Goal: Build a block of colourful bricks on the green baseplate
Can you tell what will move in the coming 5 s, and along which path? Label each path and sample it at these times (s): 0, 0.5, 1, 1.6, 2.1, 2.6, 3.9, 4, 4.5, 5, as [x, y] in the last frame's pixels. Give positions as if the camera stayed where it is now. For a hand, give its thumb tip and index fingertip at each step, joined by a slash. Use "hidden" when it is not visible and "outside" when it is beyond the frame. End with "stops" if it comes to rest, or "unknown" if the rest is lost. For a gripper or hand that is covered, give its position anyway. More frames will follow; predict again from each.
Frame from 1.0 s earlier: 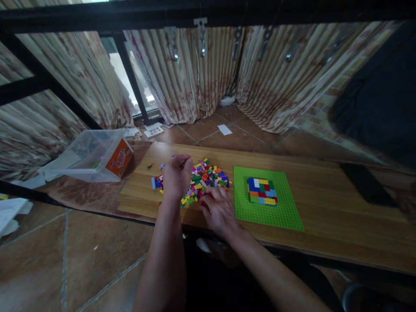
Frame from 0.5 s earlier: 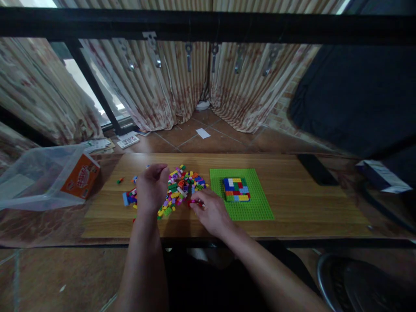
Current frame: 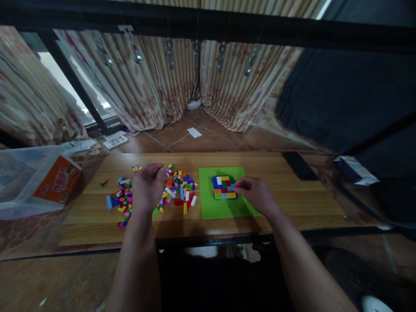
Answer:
left hand: [165, 170]/[165, 167] [177, 171]/[178, 168] stops

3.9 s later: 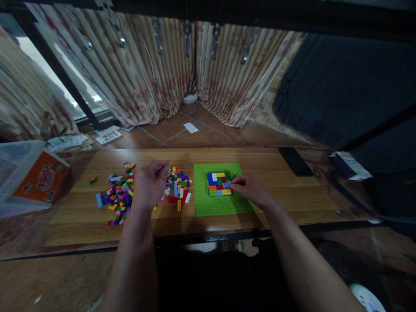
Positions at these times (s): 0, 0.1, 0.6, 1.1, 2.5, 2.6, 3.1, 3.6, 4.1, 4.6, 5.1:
left hand: [168, 168]/[169, 165] [168, 168]/[169, 165] [169, 169]/[170, 165] [170, 169]/[171, 165] [152, 169]/[155, 167] [151, 170]/[154, 168] [144, 173]/[147, 169] [144, 172]/[148, 168] [160, 170]/[162, 168] [202, 183]/[205, 182] [210, 190]/[210, 182]
right hand: [231, 186]/[231, 188] [230, 187]/[231, 188] [229, 187]/[231, 188] [230, 188]/[230, 187] [169, 210]/[164, 212] [162, 212]/[157, 213] [155, 212]/[155, 213] [156, 211]/[158, 212] [229, 188]/[228, 189] [236, 193]/[233, 192] [231, 194]/[230, 188]

